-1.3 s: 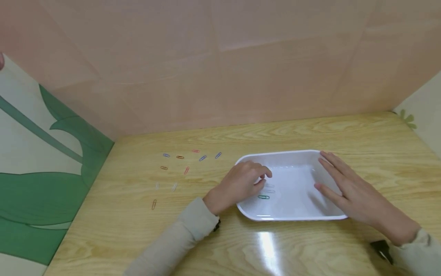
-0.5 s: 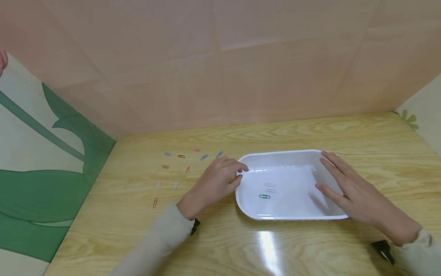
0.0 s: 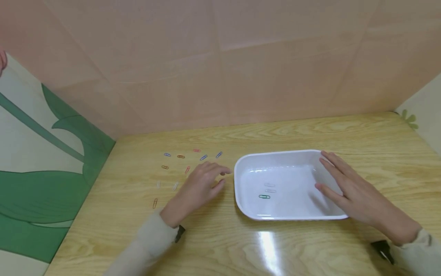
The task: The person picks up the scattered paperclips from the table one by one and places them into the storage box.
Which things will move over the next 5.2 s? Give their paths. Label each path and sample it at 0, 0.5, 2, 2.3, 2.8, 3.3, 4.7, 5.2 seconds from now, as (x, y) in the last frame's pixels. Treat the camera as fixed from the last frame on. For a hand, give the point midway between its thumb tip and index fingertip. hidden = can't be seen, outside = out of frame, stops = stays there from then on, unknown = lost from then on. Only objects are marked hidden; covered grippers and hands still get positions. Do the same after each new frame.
left hand: (236, 177) (219, 181) (175, 191) (170, 194) (164, 203) (165, 206) (173, 199) (182, 196)

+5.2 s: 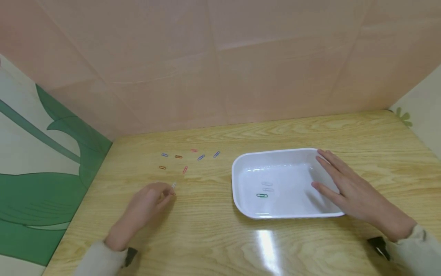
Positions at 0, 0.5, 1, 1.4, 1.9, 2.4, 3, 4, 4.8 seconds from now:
red paperclip: hidden hidden (199, 186) (215, 184) (232, 182) (250, 182) (261, 186) (276, 196) (270, 200)
left hand: (180, 196) (192, 192) (207, 189) (223, 186) (240, 184) (258, 184) (269, 188) (283, 196) (283, 195)

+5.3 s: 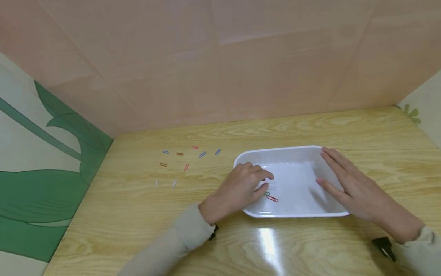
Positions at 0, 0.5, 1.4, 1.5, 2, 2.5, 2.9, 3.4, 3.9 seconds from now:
left hand: (277, 183) (256, 173) (223, 176) (220, 176) (205, 177) (195, 178) (189, 179) (184, 183) (183, 186)

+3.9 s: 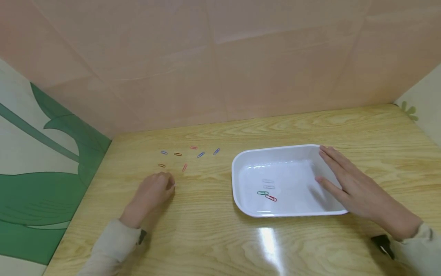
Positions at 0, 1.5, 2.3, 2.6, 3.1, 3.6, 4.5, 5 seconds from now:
white paperclip: hidden hidden (190, 176) (198, 174) (208, 170) (219, 167) (255, 173) (261, 177)
left hand: (181, 187) (186, 186) (197, 178) (204, 175) (216, 171) (227, 169) (262, 175) (269, 178)

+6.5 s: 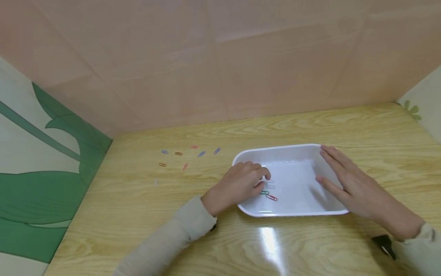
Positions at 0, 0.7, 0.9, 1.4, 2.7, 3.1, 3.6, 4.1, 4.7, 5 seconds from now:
left hand: (273, 181) (263, 171) (256, 168) (234, 165) (195, 172) (183, 174) (173, 179) (165, 182) (165, 185) (165, 186)

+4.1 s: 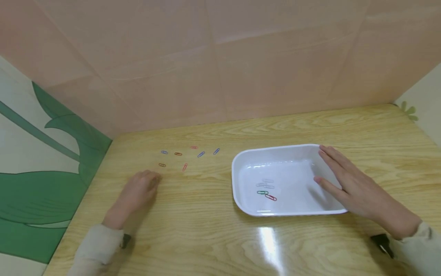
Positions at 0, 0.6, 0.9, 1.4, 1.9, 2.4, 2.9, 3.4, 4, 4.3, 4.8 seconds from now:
white paperclip: hidden hidden hidden (162, 184) (171, 181) (180, 179) (189, 178) (200, 176) (212, 173) (221, 171) (236, 168)
left hand: (165, 183) (164, 185) (164, 186) (168, 187) (178, 183) (187, 182) (196, 181) (207, 179) (220, 175) (228, 172) (243, 169)

